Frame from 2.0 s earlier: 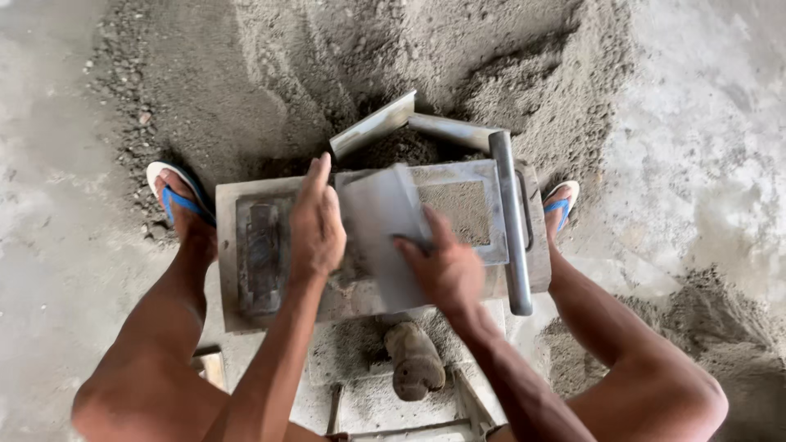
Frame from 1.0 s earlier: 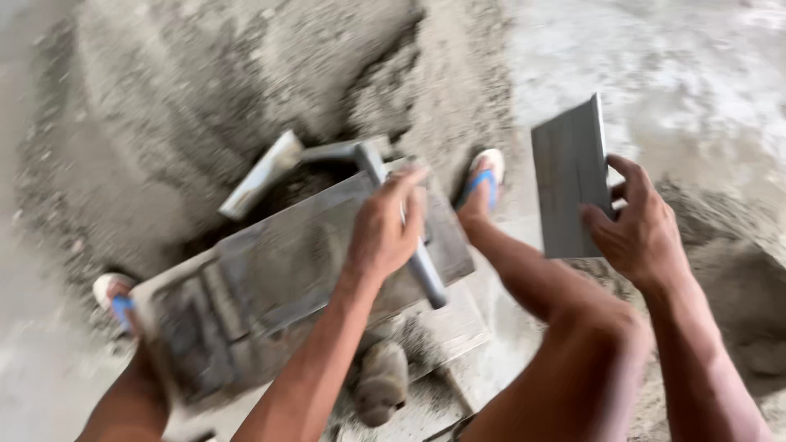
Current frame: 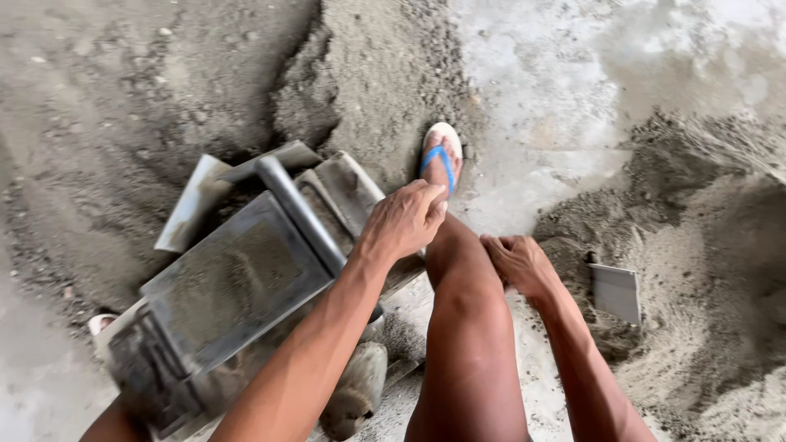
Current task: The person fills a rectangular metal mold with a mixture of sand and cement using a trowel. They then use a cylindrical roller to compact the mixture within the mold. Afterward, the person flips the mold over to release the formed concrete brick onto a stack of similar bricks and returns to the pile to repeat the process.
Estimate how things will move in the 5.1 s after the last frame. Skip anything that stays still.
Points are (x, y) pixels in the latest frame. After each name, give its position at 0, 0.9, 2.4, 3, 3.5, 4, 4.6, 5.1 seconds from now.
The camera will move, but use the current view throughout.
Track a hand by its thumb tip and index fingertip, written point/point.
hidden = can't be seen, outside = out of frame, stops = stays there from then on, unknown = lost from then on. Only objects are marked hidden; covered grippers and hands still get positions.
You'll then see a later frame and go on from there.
dark metal press lid: (150, 368) (150, 368) (141, 342) (241, 281) (227, 286) (224, 299) (228, 289) (224, 292)
cylindrical steel roller: (303, 219) (303, 219) (285, 252) (295, 246) (219, 289) (113, 385) (203, 361) (193, 356)
left hand: (443, 212)/(443, 201) (268, 151)/(283, 142) (115, 358)/(72, 354) (244, 301)/(220, 276) (232, 301)/(200, 260) (194, 373)/(144, 314) (194, 363)/(144, 309) (188, 366)/(132, 312)
right hand: (481, 243)/(487, 275) (330, 189)/(309, 181) (336, 268)/(332, 264) (327, 246)/(337, 247) (215, 285)/(247, 279) (68, 374)/(152, 384) (167, 336)/(206, 358) (152, 344)/(199, 361)

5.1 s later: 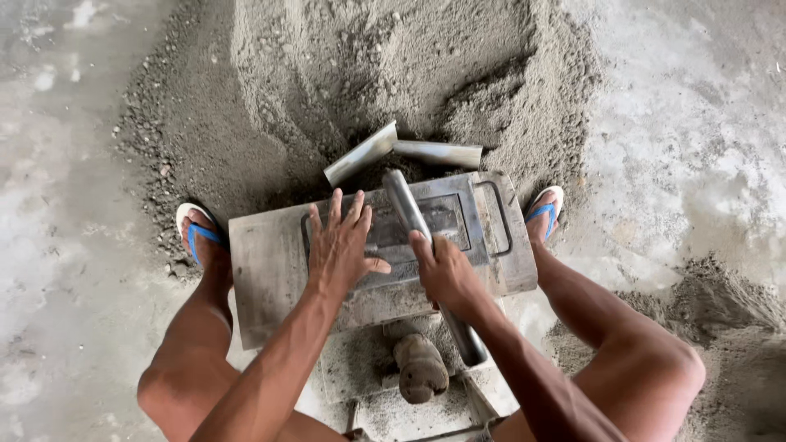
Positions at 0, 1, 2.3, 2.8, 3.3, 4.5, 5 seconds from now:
rectangular metal brick mold with handles: (403, 232) (404, 240) (404, 260) (446, 395) (418, 351) (407, 342) (407, 342)
dark metal press lid: (405, 232) (407, 234) (400, 256) (446, 401) (442, 421) (320, 296) (271, 267)
cylindrical steel roller: (434, 266) (526, 241) (503, 239) stops
left hand: (394, 274)/(369, 213) (317, 216)/(320, 236) (344, 191)/(327, 201) (341, 372)/(344, 395) (352, 359)/(351, 361) (347, 313)/(313, 302) (295, 276)/(249, 274)
right hand: (414, 243)/(420, 273) (544, 248)/(539, 241) (495, 249)/(494, 253) (551, 336)/(536, 349) (493, 331)/(494, 327) (357, 298)/(345, 257) (327, 251)/(310, 228)

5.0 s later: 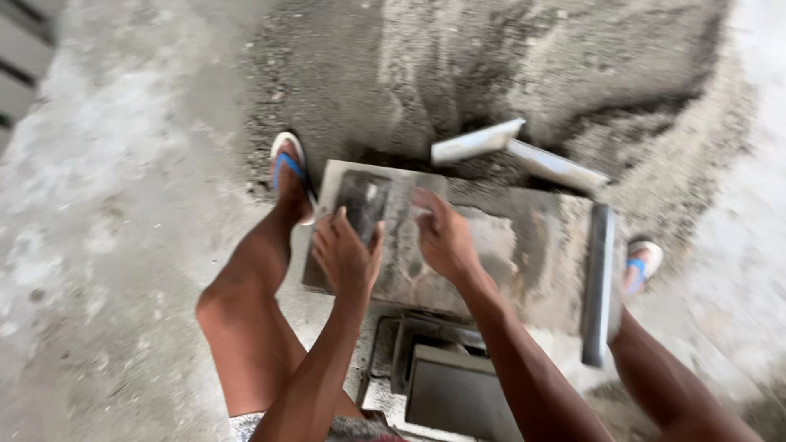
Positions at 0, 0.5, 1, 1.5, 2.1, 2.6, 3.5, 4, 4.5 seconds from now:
dark metal press lid: (357, 219) (305, 113) stops
fresh gray concrete brick: (464, 395) (473, 393) (483, 352) hidden hidden hidden hidden hidden hidden
left hand: (382, 235)/(343, 216) (411, 335)/(415, 347) (407, 283)/(406, 295) unknown
right hand: (425, 222)/(416, 194) (543, 379)/(524, 382) (563, 341)/(570, 359) unknown

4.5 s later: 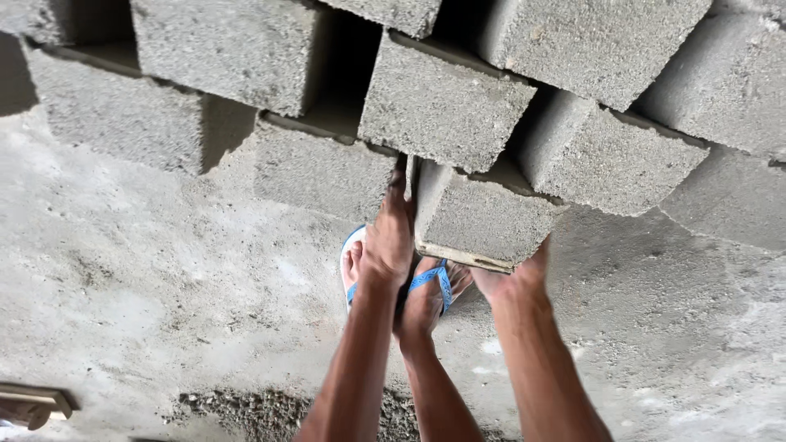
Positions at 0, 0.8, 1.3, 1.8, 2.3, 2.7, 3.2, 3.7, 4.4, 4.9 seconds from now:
black rectangular base plate: (464, 257) (523, 325) (571, 381) (560, 353) (553, 340) (548, 308) (515, 329) (499, 289) (495, 304) (496, 307)
left hand: (420, 206)/(409, 182) (453, 293)/(451, 302) (506, 352)/(506, 317) (520, 313)/(513, 323) (522, 294)/(514, 290) (524, 284)/(518, 286) (514, 329)/(487, 324) (498, 291)/(471, 283) (496, 318)/(475, 309) (475, 368)/(476, 363)
right hand: (494, 217)/(482, 196) (588, 338)/(608, 325) (622, 420)/(641, 432) (639, 414)/(629, 413) (620, 391)/(621, 382) (598, 322)/(599, 324) (540, 327)/(545, 315) (523, 291)/(526, 276) (522, 308)/(524, 302) (534, 371)/(529, 365)

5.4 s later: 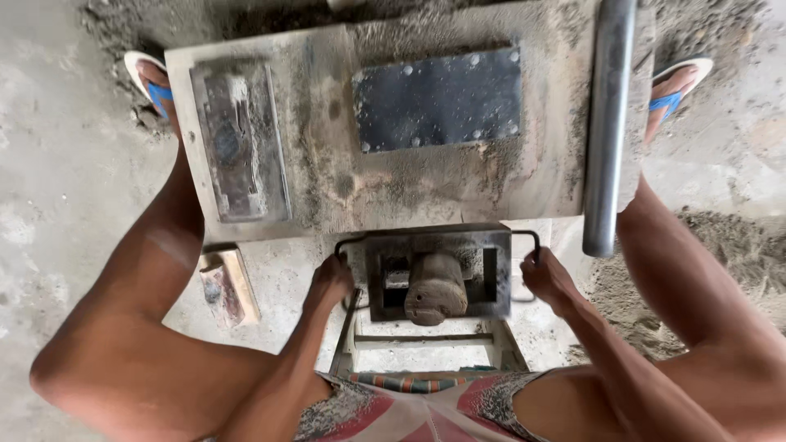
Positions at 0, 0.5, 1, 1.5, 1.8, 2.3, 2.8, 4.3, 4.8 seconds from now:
rectangular metal brick mold with handles: (438, 275) (440, 142) (447, 105) stops
left hand: (348, 281)/(343, 282) (228, 127)/(277, 158) outside outside outside outside outside outside outside
right hand: (525, 273)/(524, 275) (679, 90)/(621, 115) outside outside outside outside outside outside outside

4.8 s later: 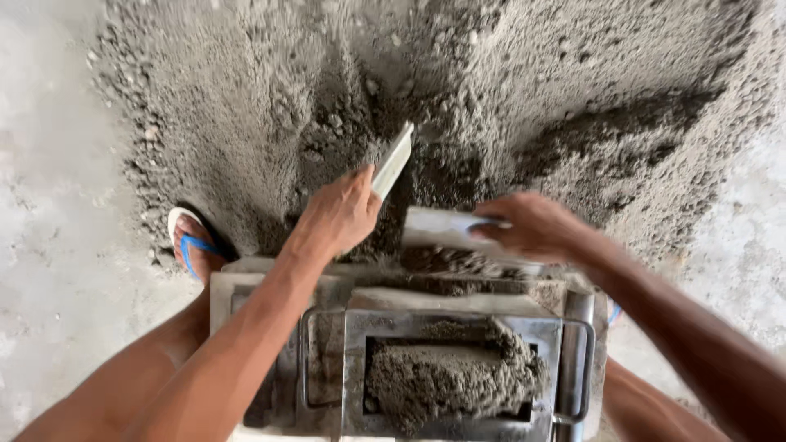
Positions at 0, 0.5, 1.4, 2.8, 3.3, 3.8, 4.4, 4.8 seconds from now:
metal scoop plate with rolled edge: (386, 176) (352, 191) (395, 321) (410, 342) (404, 331) (401, 177) (433, 181) (433, 181)
metal scoop plate with rolled edge: (469, 238) (473, 236) (501, 363) (534, 363) (572, 389) (548, 172) (507, 166) (507, 166)
left hand: (369, 205)/(370, 179) (339, 223)/(332, 193) outside/(375, 388) outside/(405, 431) outside/(403, 397) (401, 209)/(396, 180) (321, 329)/(322, 324) (268, 362)/(266, 367)
right hand: (481, 237)/(474, 230) (472, 240)/(469, 230) outside/(514, 432) outside outside (561, 202)/(572, 206) (622, 358)/(625, 338) (639, 429)/(655, 406)

